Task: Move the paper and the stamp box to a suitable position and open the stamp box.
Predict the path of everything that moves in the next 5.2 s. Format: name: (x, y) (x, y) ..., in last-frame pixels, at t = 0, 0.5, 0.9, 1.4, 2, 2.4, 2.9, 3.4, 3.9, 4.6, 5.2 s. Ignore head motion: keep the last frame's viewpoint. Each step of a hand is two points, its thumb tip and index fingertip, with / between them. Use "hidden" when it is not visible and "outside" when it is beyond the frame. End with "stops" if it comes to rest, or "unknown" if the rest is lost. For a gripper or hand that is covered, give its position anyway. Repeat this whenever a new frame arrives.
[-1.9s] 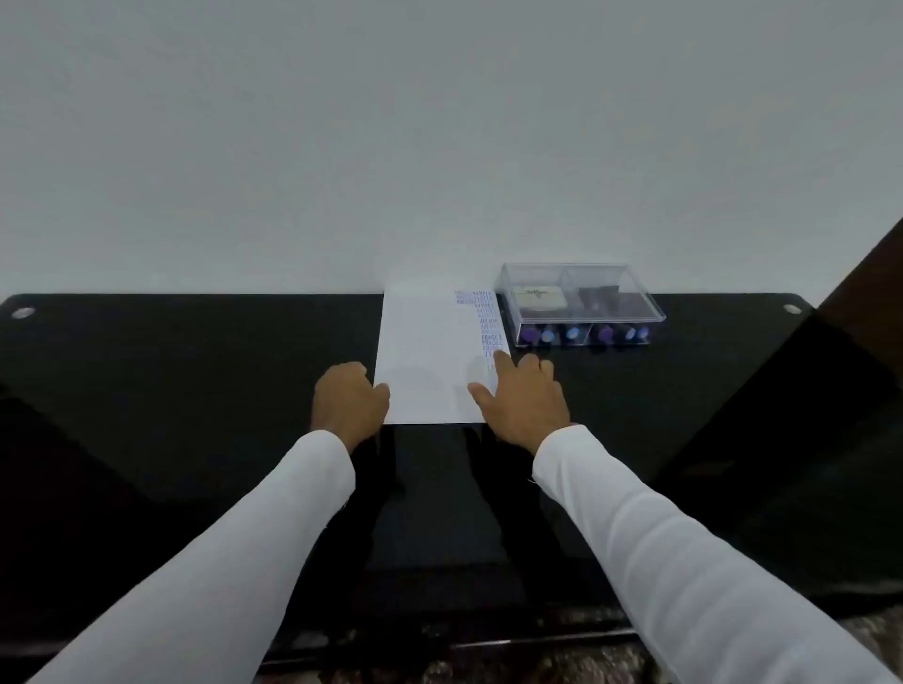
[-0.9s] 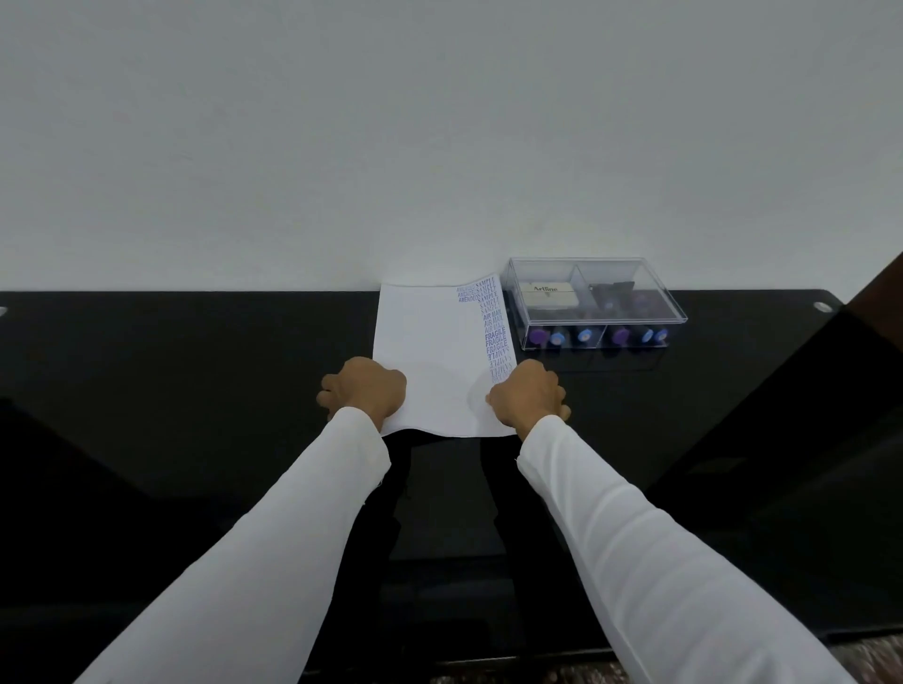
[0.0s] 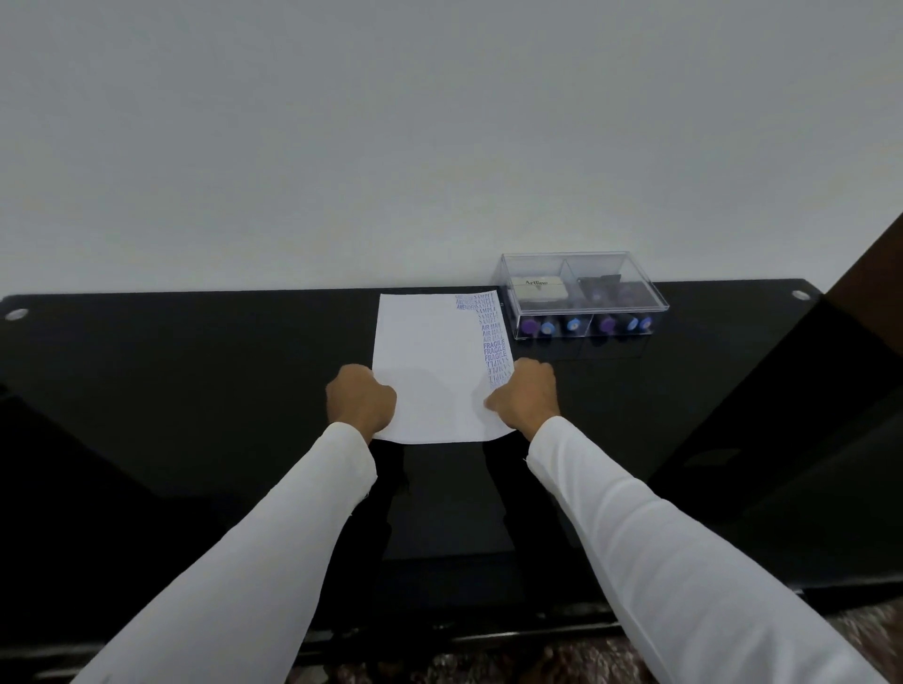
white stamped paper: (443, 364) (440, 432) (447, 454) (447, 457) (443, 451) stops
clear plastic stamp box: (580, 302) (580, 302) (580, 302) (580, 302) (580, 302) (580, 302) (580, 302) (580, 305) (611, 361) (651, 458) (660, 477)
left hand: (371, 396)/(376, 398) (349, 476)/(353, 480) (351, 511)/(355, 515) (360, 499)/(360, 498) (451, 465)/(424, 428) (530, 382)/(496, 339) (553, 309)/(532, 285) (551, 303)/(529, 285) (589, 365)/(554, 337) (634, 479)/(584, 430) (651, 509)/(595, 454)
right hand: (490, 394)/(508, 380) (499, 477)/(515, 462) (506, 506)/(525, 489) (519, 487)/(524, 467) (518, 451)/(548, 420) (584, 374)/(612, 353) (608, 298)/(633, 279) (624, 300)/(632, 298) (668, 363)/(676, 355) (733, 474)/(744, 456) (745, 499)/(768, 481)

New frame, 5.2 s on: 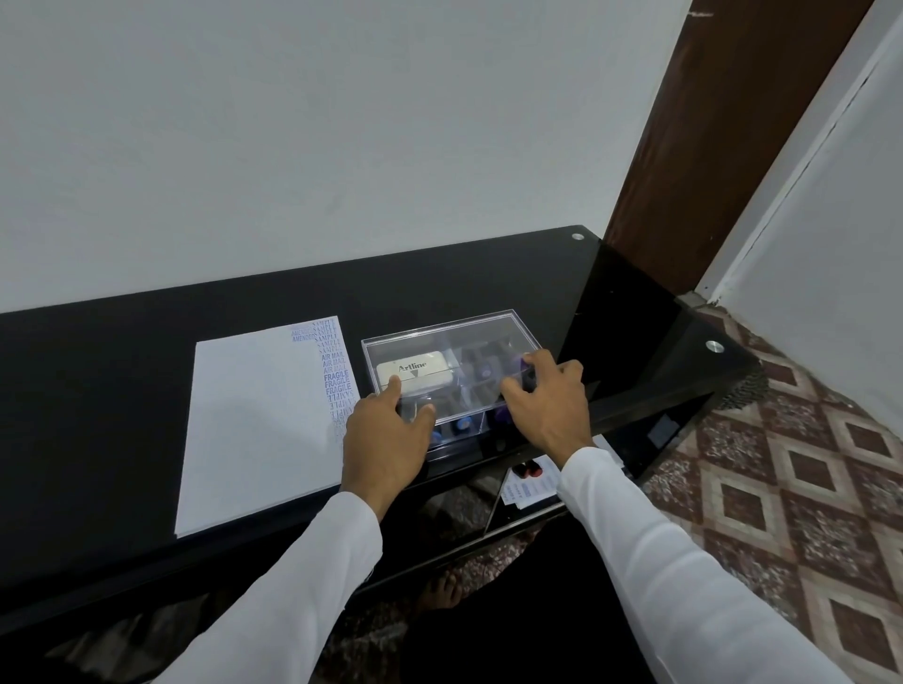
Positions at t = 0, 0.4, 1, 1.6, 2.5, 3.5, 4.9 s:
clear plastic box lid: (456, 367) (456, 366) (454, 366) (420, 357) (88, 407) (68, 395) (61, 402)
left hand: (430, 398)/(391, 371) (416, 386)/(385, 367) (386, 397)/(381, 369) (347, 383)/(343, 356) outside outside (311, 367)/(297, 342)
right hand: (506, 377)/(522, 362) (515, 357)/(531, 346) (527, 345)/(530, 353) (500, 326)/(505, 341) (177, 375)/(201, 365) (153, 391)/(163, 383) (362, 356)/(377, 353)

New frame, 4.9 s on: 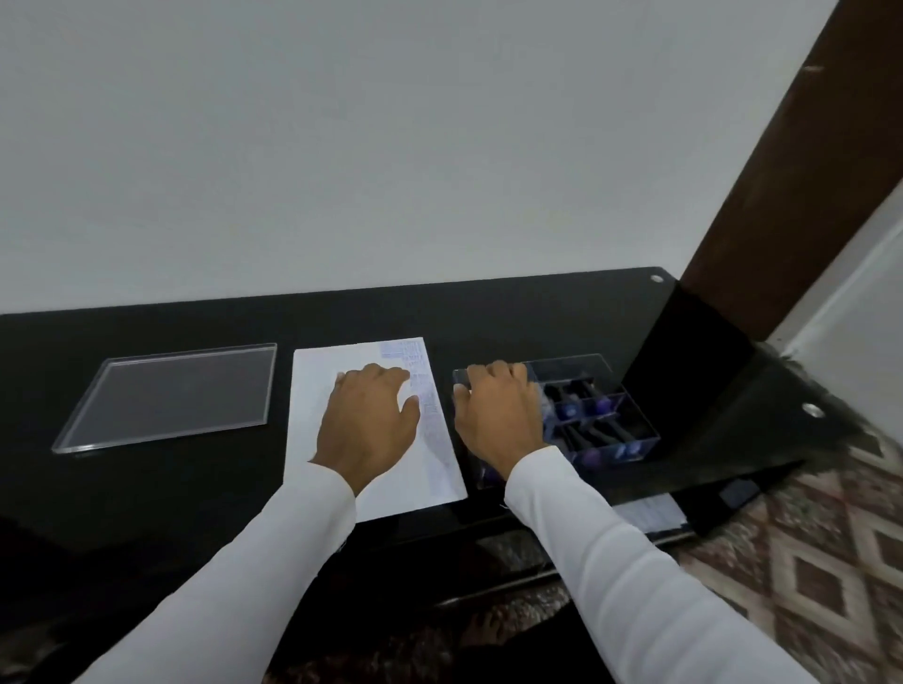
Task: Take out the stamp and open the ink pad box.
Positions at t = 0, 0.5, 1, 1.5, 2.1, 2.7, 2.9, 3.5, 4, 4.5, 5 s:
Artline ink pad: (502, 404) (502, 404) (497, 401) (488, 399) (493, 398) (493, 388) (494, 387) (491, 377) (366, 395) (197, 462) (170, 480)
left hand: (418, 390)/(403, 364) (483, 401)/(483, 385) (484, 416)/(478, 422) (489, 420)/(483, 410) (482, 422)/(475, 404) (481, 402)/(484, 398) (479, 382)/(470, 369) (462, 369)/(452, 364) (323, 398)/(328, 387) (141, 475)/(164, 455) (110, 486)/(131, 479)
right hand: (463, 384)/(473, 382) (520, 397)/(528, 404) (507, 398)/(519, 406) (497, 398)/(505, 407) (537, 379)/(539, 381) (504, 381)/(523, 372) (513, 376)/(521, 370) (523, 377)/(525, 371) (400, 396)/(407, 396) (222, 466)/(227, 445) (190, 507)/(203, 475)

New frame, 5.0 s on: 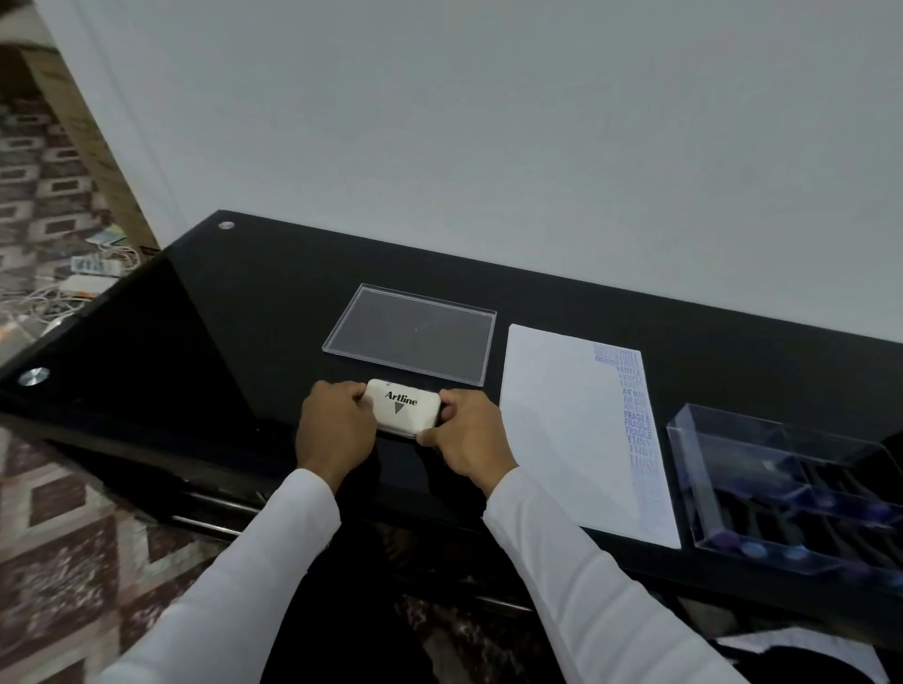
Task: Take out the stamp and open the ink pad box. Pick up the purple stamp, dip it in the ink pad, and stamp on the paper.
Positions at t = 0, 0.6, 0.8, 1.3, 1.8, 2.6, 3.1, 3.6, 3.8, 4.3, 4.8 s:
purple-handled stamp: (724, 537) (724, 537) (724, 537) (724, 537) (724, 537) (724, 537) (724, 537) (724, 537) (723, 535) (749, 504) (756, 495)
left hand: (361, 395)/(371, 394) (360, 426)/(348, 384) (361, 427)/(345, 385) (359, 433)/(345, 393) (359, 433)/(344, 394) (405, 446)/(381, 403) (624, 450)/(614, 419) (673, 509)/(673, 492) stops
right hand: (418, 440)/(435, 416) (420, 436)/(436, 390) (421, 419)/(429, 394) (444, 365)/(448, 396) (441, 387)/(437, 386) (484, 399)/(479, 390) (697, 440)/(684, 430) (752, 520)/(726, 505) (747, 519)/(710, 514) (729, 505)/(735, 493) (742, 496)/(750, 473)

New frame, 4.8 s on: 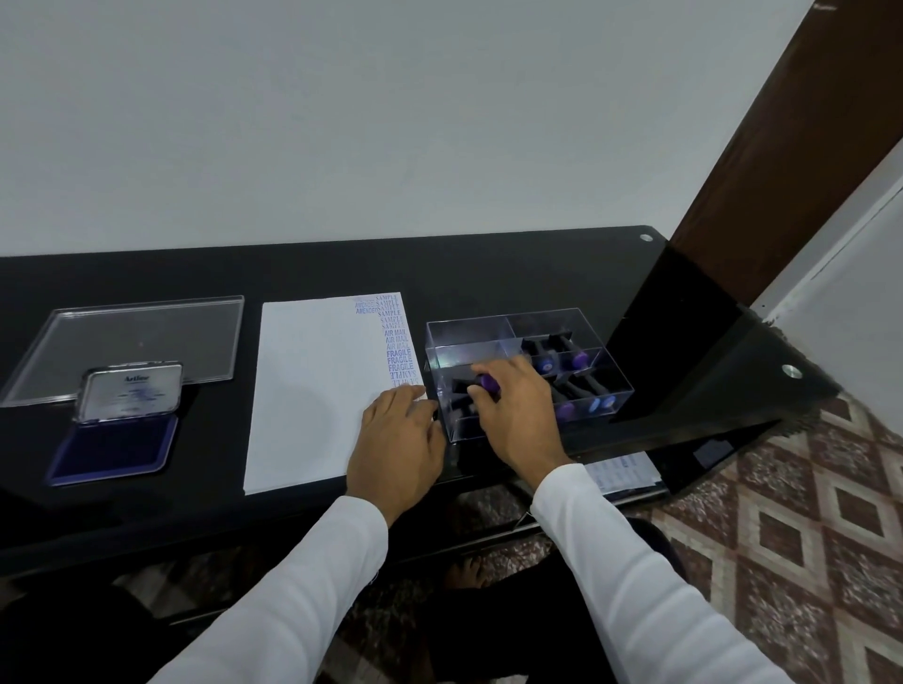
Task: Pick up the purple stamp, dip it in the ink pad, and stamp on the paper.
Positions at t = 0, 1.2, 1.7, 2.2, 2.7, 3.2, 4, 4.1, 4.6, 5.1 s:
purple-handled stamp: (484, 384) (282, 373) (154, 394) (93, 415) (82, 422) stops
left hand: (432, 422)/(432, 408) (230, 412)/(216, 385) (86, 446)/(65, 418) (77, 475)/(37, 437) (71, 482)/(45, 447) (78, 480)/(47, 444) (82, 477)/(45, 443) (80, 478)/(46, 442) stops
right hand: (471, 389)/(476, 367) (270, 376)/(276, 349) (148, 401)/(139, 369) (81, 417)/(78, 396) (73, 423)/(75, 411) (73, 429)/(76, 408) (65, 423)/(68, 400) (66, 423)/(69, 403) (66, 426)/(69, 409) (74, 431)/(71, 408)

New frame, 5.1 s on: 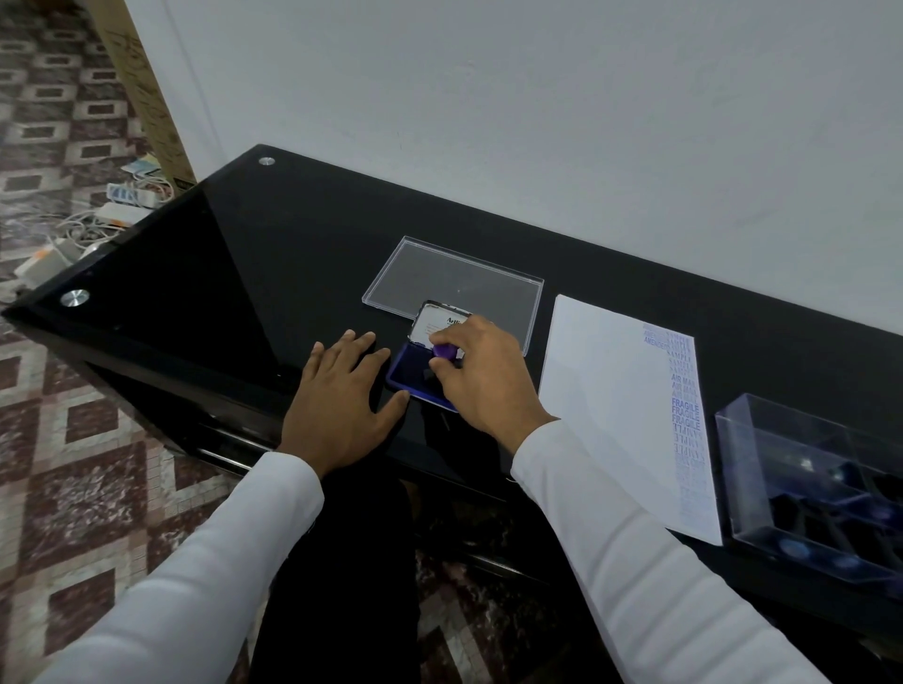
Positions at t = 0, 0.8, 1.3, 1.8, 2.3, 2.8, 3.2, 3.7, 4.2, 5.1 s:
purple-handled stamp: (442, 354) (442, 354) (438, 352) (443, 357) (438, 353) (443, 356) (440, 352) (443, 353) (536, 352) (693, 345)
left hand: (404, 389)/(384, 346) (405, 390)/(384, 346) (406, 388)/(385, 346) (405, 389)/(385, 345) (405, 389)/(385, 346) (406, 389)/(385, 346) (406, 390)/(385, 346) (405, 389)/(385, 345) (493, 372)/(473, 323) (629, 355)/(613, 316)
right hand: (436, 358)/(435, 335) (436, 355)/(434, 332) (439, 350)/(436, 322) (436, 362)/(436, 338) (438, 352)/(438, 324) (437, 358)/(437, 332) (435, 354)/(437, 326) (438, 354)/(440, 326) (530, 353)/(535, 325) (692, 343)/(697, 323)

